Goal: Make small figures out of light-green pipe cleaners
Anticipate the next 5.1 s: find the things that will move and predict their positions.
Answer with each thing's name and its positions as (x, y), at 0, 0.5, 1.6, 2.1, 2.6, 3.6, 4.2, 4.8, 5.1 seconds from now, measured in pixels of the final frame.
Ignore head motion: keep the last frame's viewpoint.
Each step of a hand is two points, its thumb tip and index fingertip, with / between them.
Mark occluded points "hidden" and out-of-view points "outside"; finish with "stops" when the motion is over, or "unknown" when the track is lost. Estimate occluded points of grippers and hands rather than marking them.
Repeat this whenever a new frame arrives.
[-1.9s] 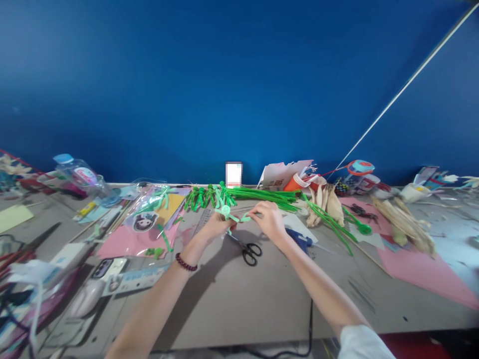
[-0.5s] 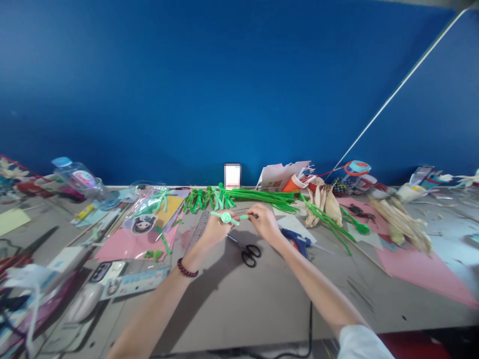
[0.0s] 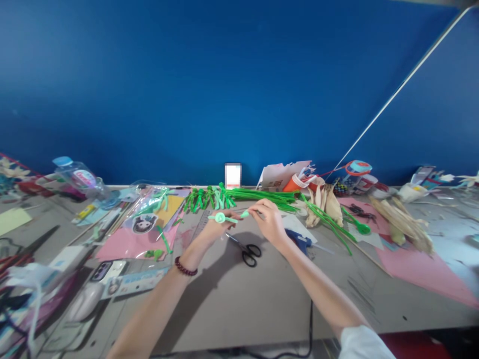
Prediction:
right hand: (250, 210)/(247, 212) (247, 214)/(245, 217) (244, 216)/(242, 218) (245, 216)/(245, 219) (244, 221)/(241, 224) (247, 214)/(246, 218) (243, 219)/(243, 222) (244, 214)/(246, 218) (246, 214)/(247, 217)

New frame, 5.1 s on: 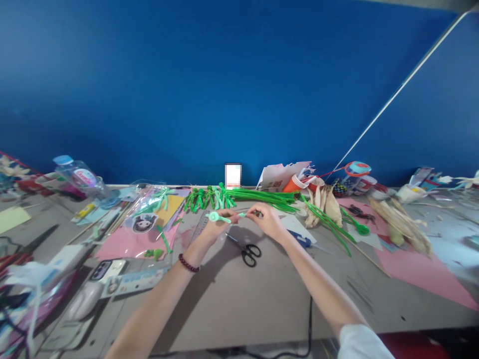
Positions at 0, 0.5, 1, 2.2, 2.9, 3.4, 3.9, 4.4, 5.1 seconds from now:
light-green pipe cleaner figure: (220, 217) (226, 219) (222, 218) (223, 214) (223, 212) (224, 214) (222, 213) (225, 211) (233, 234)
left hand: (239, 218)/(238, 220) (237, 219)/(236, 222) (240, 221)/(237, 225) (242, 217)/(239, 224) (240, 216)/(239, 217) (241, 217)/(239, 222) (240, 214)/(237, 220) (237, 208)/(239, 215) (242, 216)/(241, 214)

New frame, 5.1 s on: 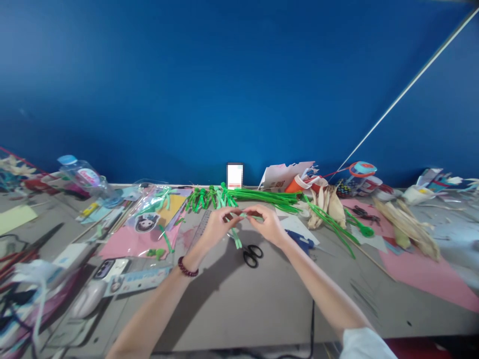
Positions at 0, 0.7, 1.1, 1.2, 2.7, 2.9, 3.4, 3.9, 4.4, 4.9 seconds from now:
light-green pipe cleaner figure: (234, 234) (235, 230) (235, 230) (233, 224) (228, 231) (234, 237) (237, 241) (239, 244) (243, 243) (244, 244)
black-handled scissors: (248, 251) (248, 251) (248, 251) (248, 251) (258, 229) (258, 230) (256, 233) (256, 233) (255, 235) (254, 238)
left hand: (243, 217)/(243, 214) (244, 216)/(242, 221) (243, 218)/(241, 215) (238, 213)/(237, 210) (232, 208)/(228, 214) (239, 213)/(235, 221) (243, 221)/(237, 226) (246, 224)/(241, 228) stops
right hand: (249, 216)/(243, 212) (254, 210)/(251, 211) (255, 208)/(252, 201) (257, 206)/(254, 197) (255, 235)/(262, 231) (255, 237)/(263, 234) (252, 239)/(260, 237) (253, 241)/(260, 240) (253, 241)/(259, 242) (250, 242)/(259, 249)

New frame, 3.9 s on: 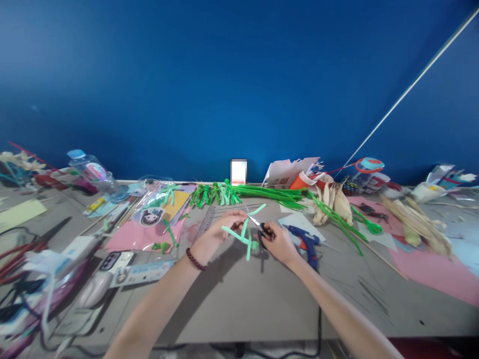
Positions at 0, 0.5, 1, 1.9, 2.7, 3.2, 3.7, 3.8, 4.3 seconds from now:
light-green pipe cleaner figure: (244, 237) (248, 237) (249, 238) (249, 239) (247, 222) (247, 214) (250, 216) (252, 217) (260, 209)
black-handled scissors: (260, 227) (260, 229) (259, 232) (262, 241) (261, 227) (259, 231) (256, 235) stops
left hand: (251, 218)/(246, 222) (254, 220)/(248, 222) (254, 219)/(248, 222) (257, 222)/(249, 226) (253, 216)/(250, 216) (247, 211)/(247, 211) (241, 204)/(242, 206) (240, 203)/(241, 205) (239, 201)/(238, 200)
right hand: (257, 235)/(264, 235) (257, 237)/(263, 238) (255, 237)/(264, 244) (254, 242)/(265, 248) (262, 231)/(265, 234) (262, 236)/(265, 236) (256, 231)/(256, 225) (254, 226)/(254, 222) (257, 202)/(255, 204)

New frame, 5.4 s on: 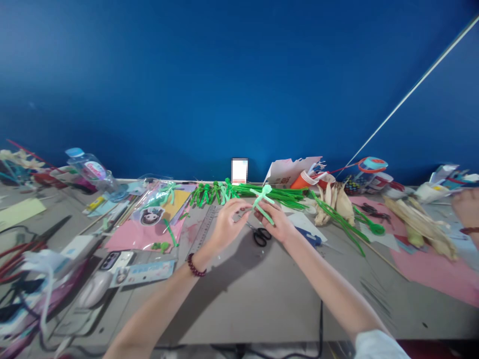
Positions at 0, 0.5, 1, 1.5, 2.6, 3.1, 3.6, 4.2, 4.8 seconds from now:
light-green pipe cleaner figure: (260, 201) (250, 204) (244, 208) (236, 203) (251, 215) (243, 212) (251, 214) (255, 222) (245, 214)
left hand: (251, 213)/(255, 208) (251, 212)/(248, 210) (242, 205)/(241, 205) (246, 210)/(243, 209) (255, 217)/(252, 219) (248, 211)/(244, 212) (237, 201)/(235, 196) (252, 218)/(251, 220) (243, 211)/(241, 211)
right hand: (259, 203)/(258, 201) (253, 209)/(251, 207) (253, 212)/(250, 212) (254, 211)/(249, 210) (258, 210)/(254, 213) (261, 207)/(255, 204) (261, 206)/(258, 204) (256, 210)/(252, 206) (268, 222)/(266, 221)

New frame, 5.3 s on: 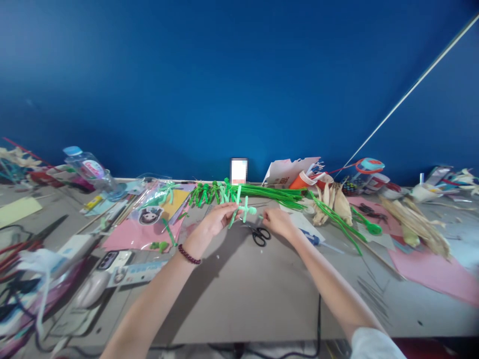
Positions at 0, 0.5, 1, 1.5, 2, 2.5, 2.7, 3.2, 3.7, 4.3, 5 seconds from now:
light-green pipe cleaner figure: (241, 207) (244, 203) (244, 201) (241, 200) (245, 200) (249, 200) (250, 202) (248, 206) (248, 212) (255, 217) (257, 217)
left hand: (240, 206)/(238, 208) (243, 206)/(240, 207) (245, 207)/(243, 207) (240, 211)/(240, 209) (237, 215)/(246, 215) (238, 219)/(250, 216) (236, 215)/(241, 211) (246, 209)/(246, 209) (247, 210)/(246, 211) (248, 217)/(251, 213) (249, 212)/(250, 211)
right hand: (267, 220)/(265, 221) (259, 207)/(261, 208) (250, 210)/(253, 212) (250, 211)/(250, 210) (250, 210)/(249, 210) (252, 208)/(251, 210) (253, 208)/(254, 210) (251, 209)/(252, 211) (250, 211)/(249, 213) (260, 215)/(255, 215) (260, 214)/(255, 214)

